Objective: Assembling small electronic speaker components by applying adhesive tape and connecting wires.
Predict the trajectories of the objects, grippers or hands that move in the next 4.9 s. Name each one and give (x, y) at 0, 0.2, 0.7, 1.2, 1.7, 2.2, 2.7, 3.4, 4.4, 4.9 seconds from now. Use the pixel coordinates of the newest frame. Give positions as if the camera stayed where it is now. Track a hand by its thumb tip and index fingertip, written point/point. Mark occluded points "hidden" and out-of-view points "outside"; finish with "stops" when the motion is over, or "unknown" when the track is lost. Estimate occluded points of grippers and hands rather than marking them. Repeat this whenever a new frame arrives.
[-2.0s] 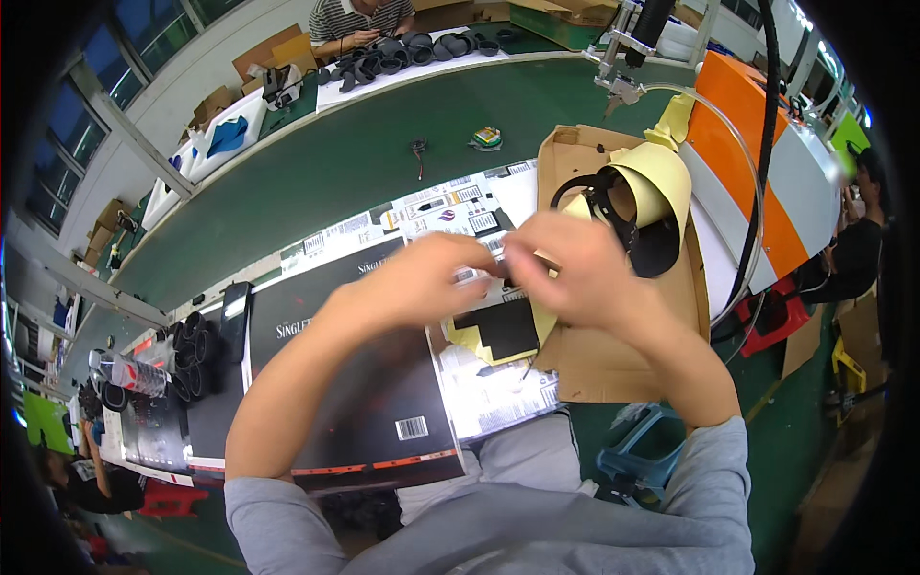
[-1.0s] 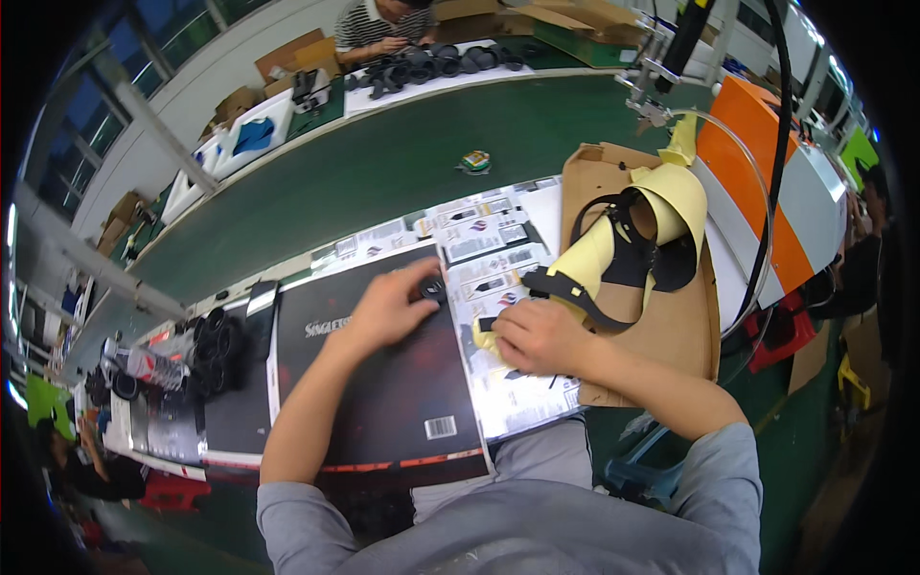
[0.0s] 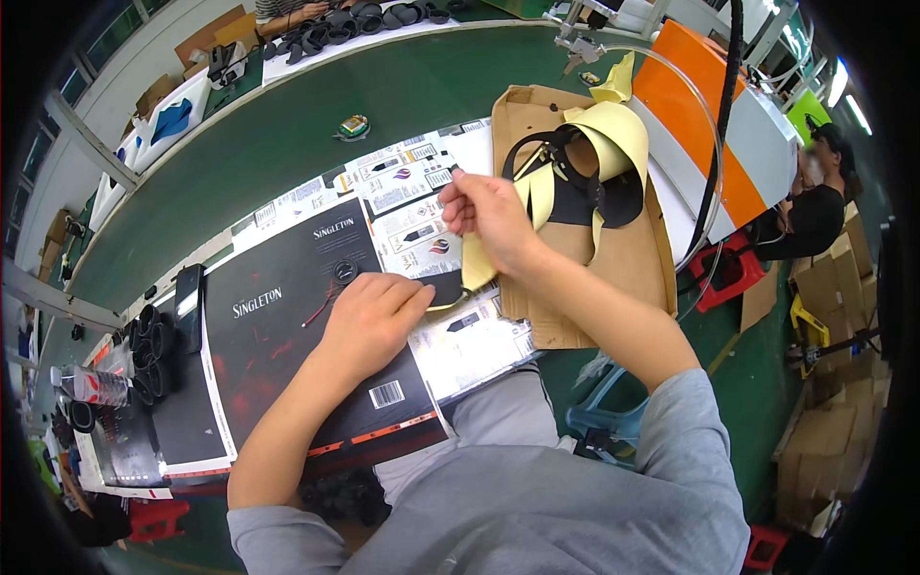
small round speaker with wires: (345, 272) (345, 272) (345, 272) (345, 272) (345, 272) (345, 267) (333, 266) (345, 264) (357, 255) (371, 248)
black plastic cup housing: hidden hidden hidden hidden hidden hidden hidden hidden (259, 331) (307, 276)
left hand: (413, 312)/(424, 291) (408, 352)/(414, 324) (401, 354)/(412, 327) (397, 351)/(409, 326) (398, 347)/(410, 323) (355, 276)/(341, 247) (318, 262)/(337, 255) (336, 275)/(338, 251) (266, 365)/(260, 352) (335, 300)/(302, 250)
right hand: (456, 172)/(441, 203) (423, 272)/(419, 262) (455, 307)/(420, 296) (453, 309)/(418, 298) (450, 301)/(430, 292) (351, 232)/(357, 227) (350, 269)/(354, 266) (355, 277)/(346, 250) (358, 248)/(353, 242) (368, 259)/(368, 243)

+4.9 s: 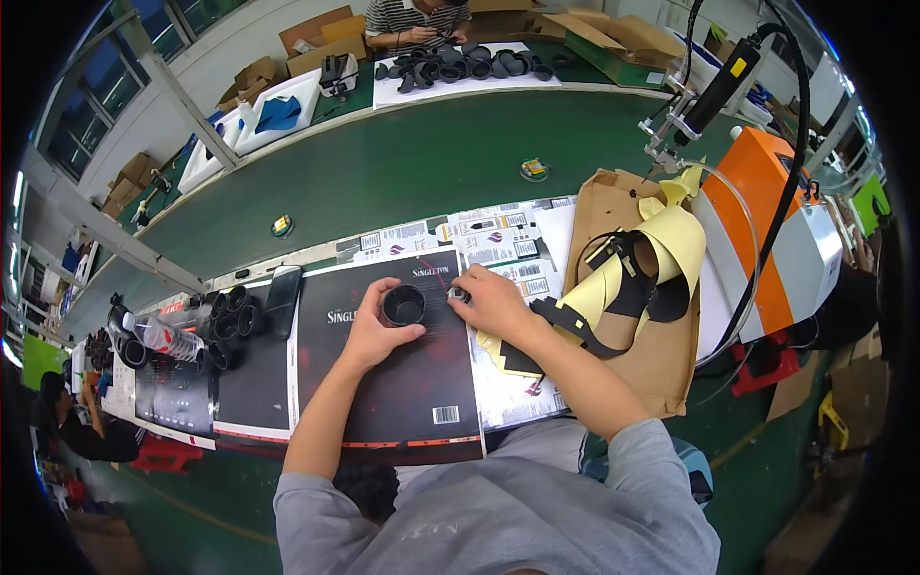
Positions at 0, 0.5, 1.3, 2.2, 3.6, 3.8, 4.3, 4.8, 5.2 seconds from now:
small round speaker with wires: (459, 293) (454, 280) (430, 309) (422, 319) (440, 293) hidden hidden hidden hidden
black plastic cup housing: (402, 305) (404, 312) (416, 306) (420, 328) (439, 300) (444, 297) (457, 280) stops
left hand: (422, 330)/(402, 282) (373, 293)/(413, 281) (378, 283)/(417, 284) (391, 294)/(433, 305) (416, 307)/(409, 288) (442, 316)/(445, 297) (455, 295)/(457, 283) stops
right hand: (454, 301)/(457, 287) (451, 293)/(452, 276) (431, 320)/(433, 295) (427, 328)/(426, 309) (436, 292)/(447, 288) (441, 285)/(444, 289) (452, 275)/(452, 273) (461, 269)/(458, 270) (460, 265)/(458, 265)

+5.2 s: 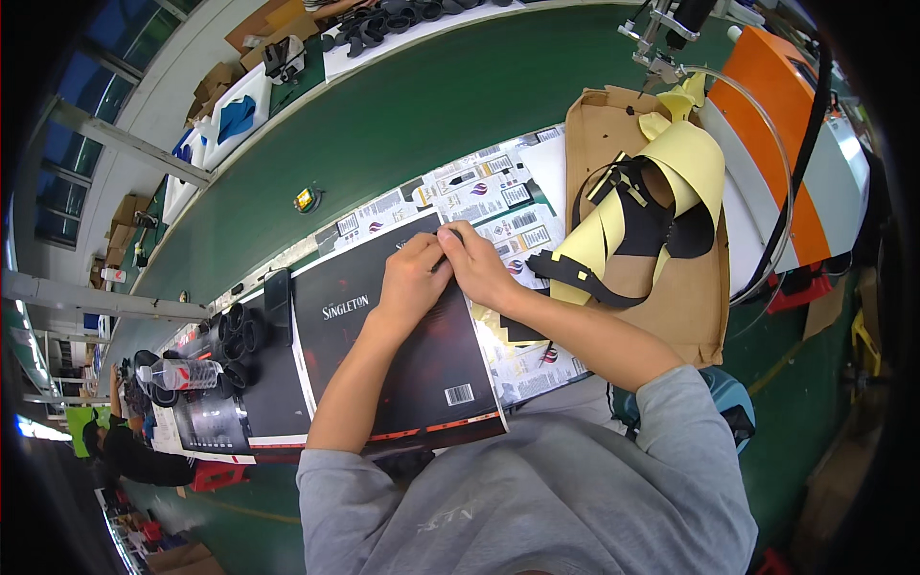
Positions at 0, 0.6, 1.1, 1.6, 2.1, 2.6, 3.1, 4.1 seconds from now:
small round speaker with wires: hidden (441, 233) (406, 204) (389, 150) (355, 162) stops
black plastic cup housing: (450, 240) (442, 234) (404, 206) (390, 147) (354, 159) stops
left hand: (449, 259)/(449, 244) (447, 235)/(431, 217) (409, 195)/(410, 187) (393, 148)/(385, 140) (370, 222)/(372, 217) (499, 334)/(511, 307) (496, 336)/(496, 303) (553, 310)/(541, 259)
right hand: (443, 231)/(444, 229) (464, 209)/(432, 210) (456, 215)/(434, 219) (435, 231)/(427, 229) (436, 233)/(426, 235) (459, 205)/(448, 224) (577, 255)/(574, 235) (597, 302)/(589, 259)

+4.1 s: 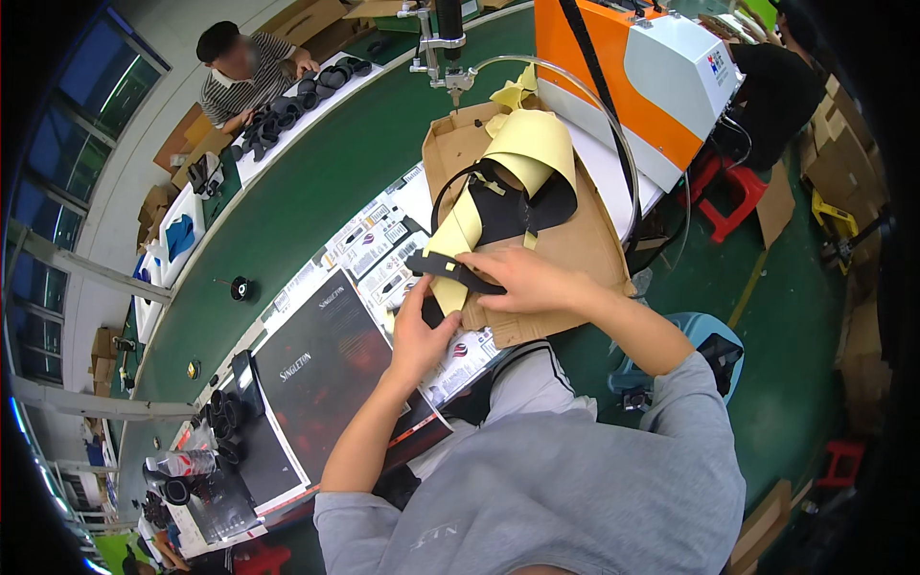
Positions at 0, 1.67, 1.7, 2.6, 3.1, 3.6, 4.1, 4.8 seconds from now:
wide black foam tape roll with yellow backing: (510, 187) (510, 188) (510, 188) (510, 188) (506, 196) (485, 219) (528, 166) (516, 201)
narrow black and yellow tape strip: (453, 267) (421, 271) (418, 268) (367, 342) (384, 336) (448, 340) (505, 319) (481, 186)
left hand: (455, 315)/(430, 277) (320, 276)/(331, 259) (316, 273)/(328, 257) (283, 275)/(277, 264) (356, 356)/(337, 323) (417, 347)/(411, 321) (496, 297)/(495, 296) (488, 292)/(488, 257)
right hand: (484, 292)/(462, 259) (510, 262)/(500, 249) (514, 251)/(506, 240) (298, 261)/(320, 276) (431, 259)/(434, 269) (345, 186)/(359, 196) (350, 220)/(358, 227) (382, 288)/(406, 284)

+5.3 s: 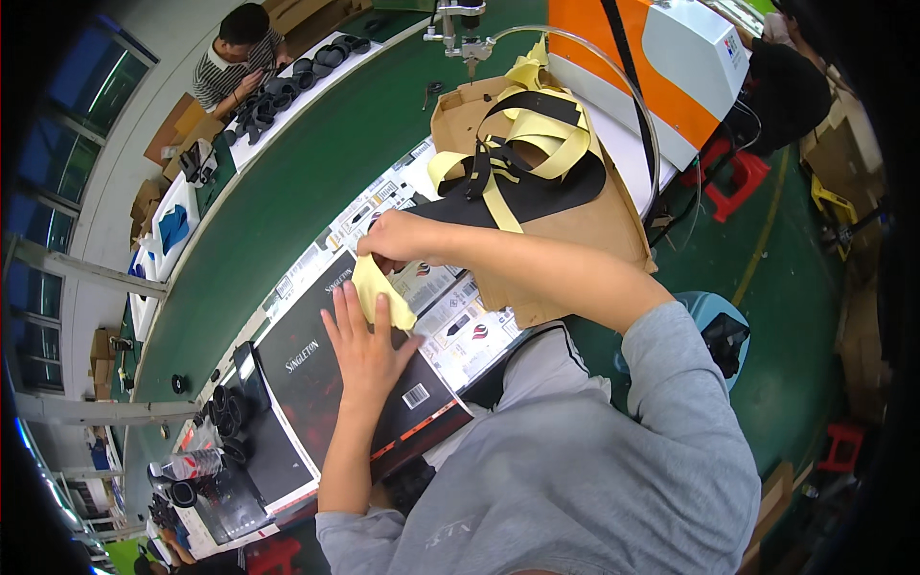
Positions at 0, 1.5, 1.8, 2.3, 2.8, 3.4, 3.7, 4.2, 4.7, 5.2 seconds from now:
small round speaker with wires: (433, 89) (433, 89) (433, 89) (433, 89) (433, 89) (387, 144) (394, 220) (400, 234) (408, 229) (384, 304)
black plastic cup housing: hidden hidden hidden hidden (241, 380) (351, 315) (346, 312) (311, 312) (323, 316) (325, 322)
left hand: (407, 336)/(378, 291) (371, 341)/(351, 313) (367, 340)/(339, 312) (309, 335)/(294, 322) (255, 373)/(226, 371) (372, 328)/(340, 297) (369, 325)/(333, 296) (316, 335)/(297, 289) (291, 319)/(312, 295) (297, 321)/(316, 298)
right hand: (357, 253)/(373, 267) (389, 314)/(364, 281) (387, 322)/(362, 284) (381, 306)/(375, 299) (372, 279)/(370, 276) (347, 165)/(350, 154) (346, 237)/(347, 235) (363, 255)/(361, 243) (361, 245)/(361, 236) (334, 320)/(326, 305)

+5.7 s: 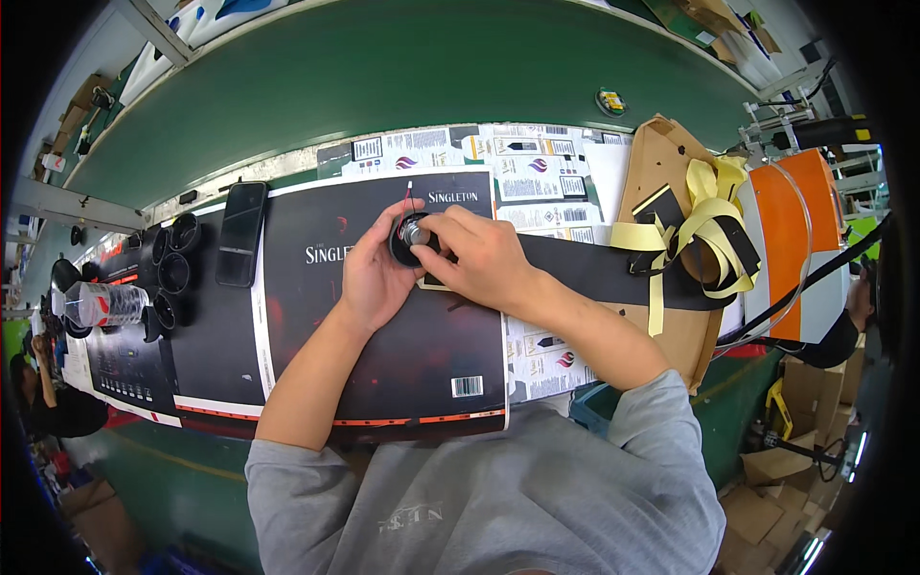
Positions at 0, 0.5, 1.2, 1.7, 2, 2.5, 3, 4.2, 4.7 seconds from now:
small round speaker with wires: (414, 233) (415, 234) (447, 235) (503, 225) (485, 230) (456, 234) (426, 251) (383, 236) (388, 237)
black plastic cup housing: (410, 239) (410, 236) (411, 234) (405, 236) (406, 242) (408, 236) (410, 238) (404, 211) (411, 211)
left hand: (383, 215)/(418, 201) (384, 216)/(420, 201) (386, 218)/(421, 203) (370, 211)/(408, 184) (366, 214)/(399, 183) (418, 226)/(408, 199) (426, 233)/(413, 213) (405, 203)/(407, 190) (414, 201)/(411, 190)
right hand: (422, 251)/(426, 229) (413, 249)/(425, 230) (417, 250)/(423, 234) (423, 223)/(431, 209) (437, 206)/(409, 213) (429, 218)/(414, 214) (426, 229)/(414, 222) (439, 274)/(421, 266) (442, 274)/(427, 265)

